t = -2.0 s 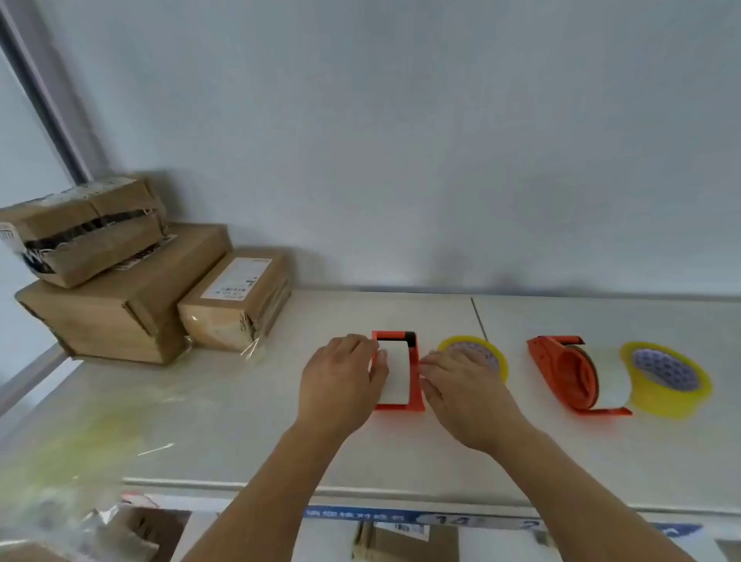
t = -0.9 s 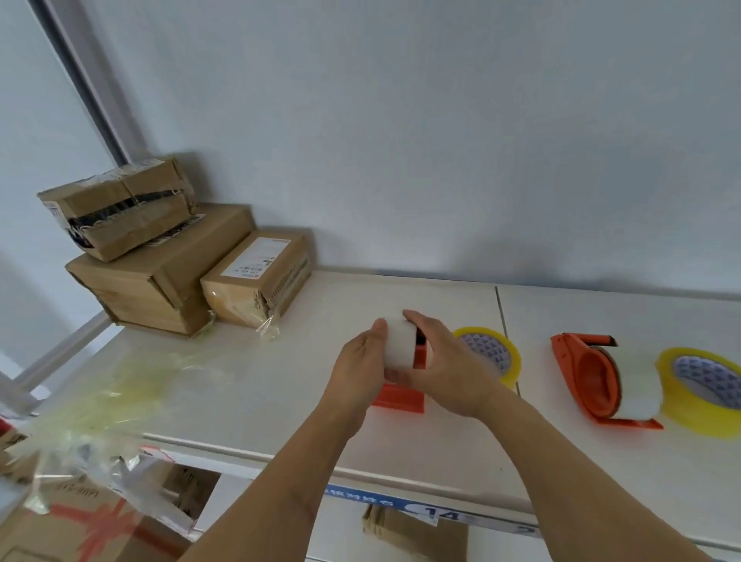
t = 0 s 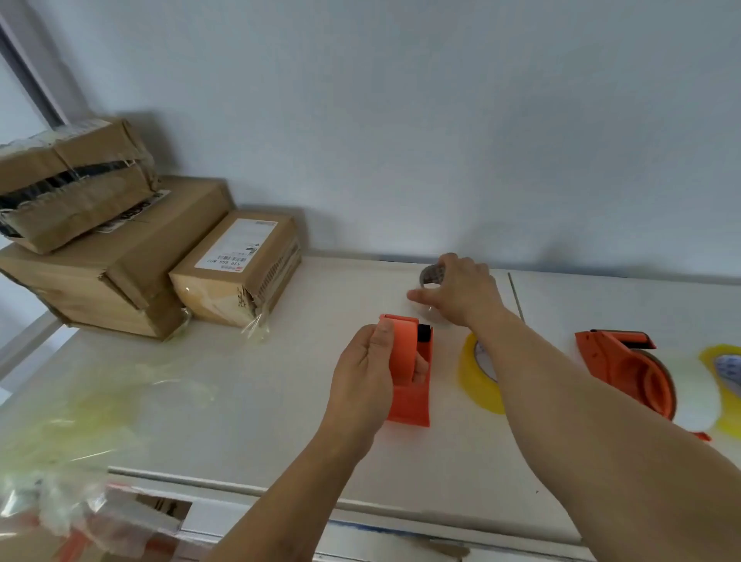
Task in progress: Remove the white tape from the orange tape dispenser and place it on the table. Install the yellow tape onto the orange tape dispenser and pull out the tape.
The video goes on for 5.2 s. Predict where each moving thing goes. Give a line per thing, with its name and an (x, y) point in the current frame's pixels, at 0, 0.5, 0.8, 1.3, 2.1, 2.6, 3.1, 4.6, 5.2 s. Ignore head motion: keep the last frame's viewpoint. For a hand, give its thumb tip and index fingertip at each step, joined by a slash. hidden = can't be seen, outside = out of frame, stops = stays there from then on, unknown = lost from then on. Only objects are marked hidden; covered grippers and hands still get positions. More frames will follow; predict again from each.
orange tape dispenser: (406, 369) (409, 361) (412, 365) (419, 378) (432, 402) (433, 403) (444, 410) stops
white tape roll: (434, 285) (444, 299) stops
yellow tape roll: (484, 373) (484, 373) (512, 362) (448, 379) (430, 393) (429, 398) (427, 404) stops
left hand: (378, 320)/(406, 347) (379, 318)/(408, 341) (379, 321)/(409, 344) (401, 336)/(414, 337) (467, 435)/(440, 370) (463, 442)/(444, 390) (456, 374)/(439, 378) (450, 374)/(433, 378) (450, 381)/(437, 387)
right hand: (409, 289)/(439, 268) (469, 333)/(480, 347) (485, 351)/(486, 378) (482, 342)/(459, 363) (439, 397)/(431, 346) (463, 313)/(450, 321) (451, 326)/(438, 337) (457, 334)/(452, 354) (464, 354)/(472, 358)

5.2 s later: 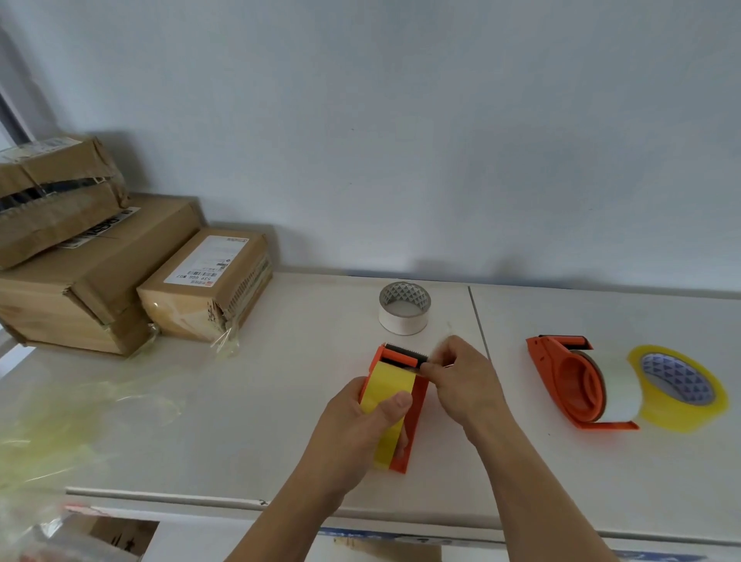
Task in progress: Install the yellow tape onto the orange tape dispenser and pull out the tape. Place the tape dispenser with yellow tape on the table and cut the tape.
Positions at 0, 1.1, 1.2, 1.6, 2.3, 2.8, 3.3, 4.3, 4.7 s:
orange tape dispenser: (404, 406) (409, 411) (409, 410) (408, 410) (405, 411) (403, 374) (399, 335) (369, 353) (369, 357)
yellow tape roll: (387, 408) (381, 412) (381, 411) (382, 411) (375, 413) (356, 387) (351, 356) (379, 382) (378, 383)
left hand: (409, 382)/(399, 390) (386, 382)/(392, 389) (385, 381)/(392, 388) (387, 382)/(393, 389) (388, 378)/(387, 396) (358, 356)/(365, 357) (343, 326)/(358, 328) (259, 361)/(252, 349) (289, 360)/(292, 351)
right hand: (425, 360)/(432, 364) (441, 329)/(430, 334) (472, 318)/(453, 329) (437, 355)/(427, 330) (440, 345)/(434, 334) (445, 337)/(436, 341) (415, 358)/(384, 351) (362, 355)/(364, 303) (362, 361)/(355, 332)

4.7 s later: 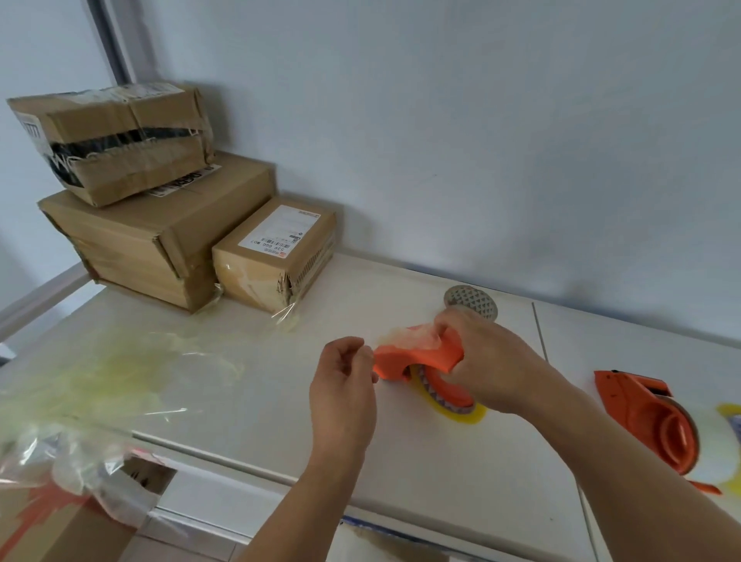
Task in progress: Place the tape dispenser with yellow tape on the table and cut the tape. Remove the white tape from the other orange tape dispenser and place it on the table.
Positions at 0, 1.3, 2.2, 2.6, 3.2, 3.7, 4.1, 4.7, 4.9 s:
orange tape dispenser: (421, 357) (416, 364) (466, 414) (466, 420) (436, 393) stops
yellow tape roll: (449, 390) (457, 382) (521, 455) (522, 462) (536, 454) stops
orange tape dispenser: (648, 424) (648, 424) (648, 424) (648, 424) (648, 424) (715, 445) (735, 463) outside outside
white tape roll: (712, 445) (712, 445) (712, 445) (712, 445) (725, 452) (735, 457) (735, 465) outside outside
left hand: (360, 349)/(366, 340) (359, 367)/(363, 353) (384, 371)/(382, 359) (418, 353)/(415, 345) (612, 358)/(606, 345) (700, 420)/(696, 432) (686, 425)/(697, 436) (697, 386)/(705, 414) (714, 397)/(740, 418)
right hand: (434, 364)/(431, 332) (384, 368)/(409, 360) (453, 426)/(450, 390) (442, 415)/(448, 382) (626, 352)/(605, 344) (724, 415)/(689, 394) (720, 477)/(690, 402) (726, 483)/(703, 380) (729, 480)/(697, 382)

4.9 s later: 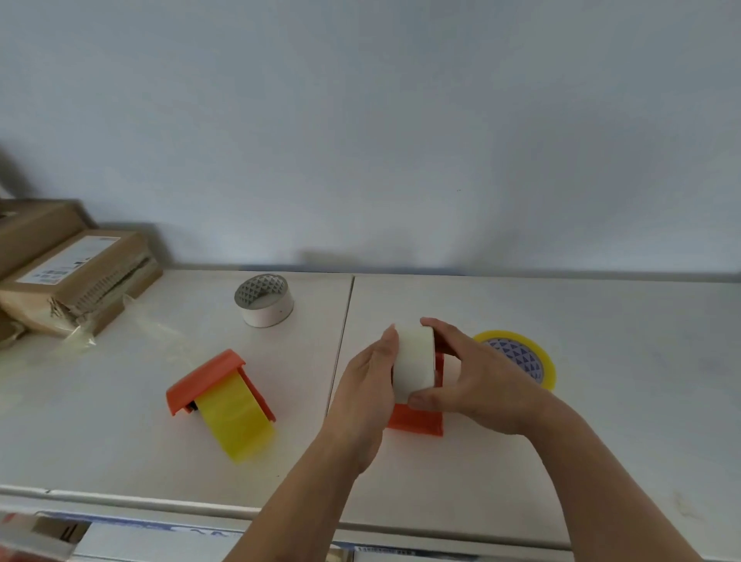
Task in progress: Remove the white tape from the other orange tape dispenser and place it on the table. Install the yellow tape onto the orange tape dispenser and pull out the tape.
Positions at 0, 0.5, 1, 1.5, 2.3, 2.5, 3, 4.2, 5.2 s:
orange tape dispenser: (418, 392) (412, 362) (401, 360) (407, 373) (413, 398) (412, 398) (411, 407) (430, 403) (440, 406)
white tape roll: (413, 363) (444, 292) (442, 300) (449, 303) stops
yellow tape roll: (515, 364) (515, 364) (515, 364) (511, 367) (420, 375) (414, 378) (417, 385) (416, 390) (410, 399)
left hand: (389, 326)/(428, 341) (383, 314)/(424, 341) (378, 315)/(417, 347) (378, 320)/(419, 355) (386, 327)/(407, 343) (384, 324)/(419, 349) (377, 329)/(407, 344) (403, 346)/(424, 374) (399, 362)/(415, 394)
right hand: (407, 401)/(417, 316) (424, 298)/(456, 262) (435, 276)/(460, 270) (474, 363)/(492, 397) (444, 343)/(430, 353) (436, 346)/(429, 353) (413, 374)/(403, 365) (429, 320)/(420, 332) (430, 331)/(433, 343)

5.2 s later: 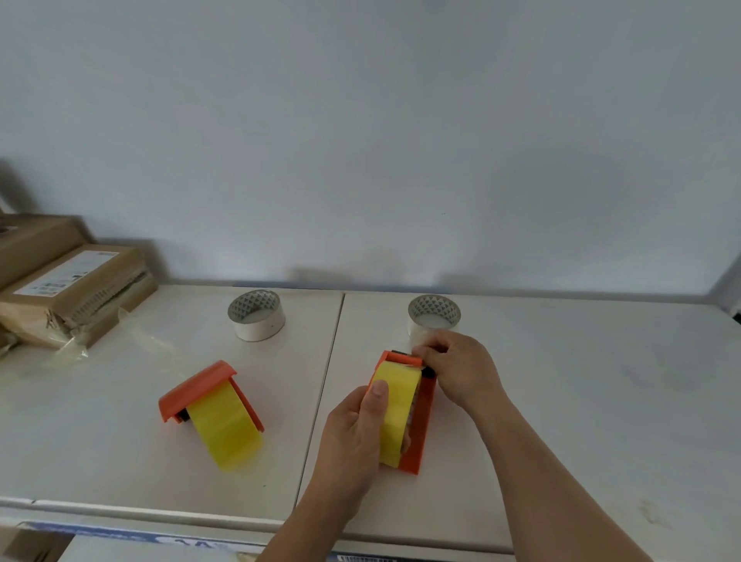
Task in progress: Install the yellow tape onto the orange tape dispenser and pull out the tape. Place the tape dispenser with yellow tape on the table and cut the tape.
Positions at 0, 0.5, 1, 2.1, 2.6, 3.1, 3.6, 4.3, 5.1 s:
orange tape dispenser: (415, 409) (413, 412) (417, 410) (428, 365) (434, 356) (434, 346) (433, 340) (433, 317) (388, 375)
yellow tape roll: (395, 411) (391, 417) (386, 424) (384, 388) (386, 382) (387, 369) (393, 366) (408, 361) (433, 391)
left hand: (382, 373)/(398, 405) (388, 379)/(402, 399) (396, 398)/(404, 412) (384, 355)/(391, 350) (367, 344)/(384, 348) (351, 333)/(379, 348) (346, 327)/(386, 348) (346, 342)/(386, 357) (342, 381)/(346, 375)
right hand: (415, 346)/(417, 357) (424, 328)/(426, 346) (440, 326)/(442, 338) (420, 344)/(401, 341) (446, 333)/(421, 319) (459, 346)/(448, 339) (456, 351)/(437, 348) (460, 337)/(442, 316) (370, 368)/(384, 358)

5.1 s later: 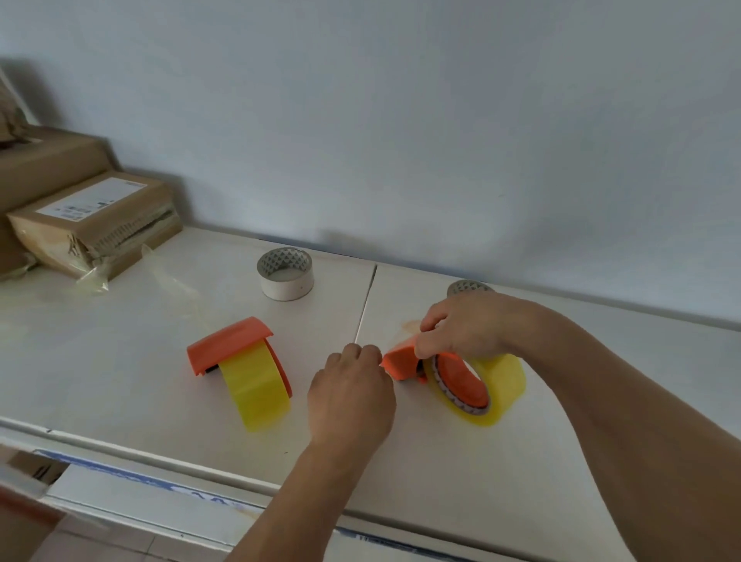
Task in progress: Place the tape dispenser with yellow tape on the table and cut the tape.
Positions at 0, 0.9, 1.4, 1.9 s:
orange tape dispenser: (428, 359) (433, 367) (433, 370) (456, 390)
yellow tape roll: (477, 384) (475, 395) (473, 400) (503, 425)
left hand: (377, 357)/(378, 351) (376, 346)/(383, 335) (374, 342)/(379, 337) (390, 342)/(392, 343)
right hand: (413, 350)/(424, 340) (403, 363)/(413, 348) (396, 365)/(403, 344) (421, 389)/(430, 368)

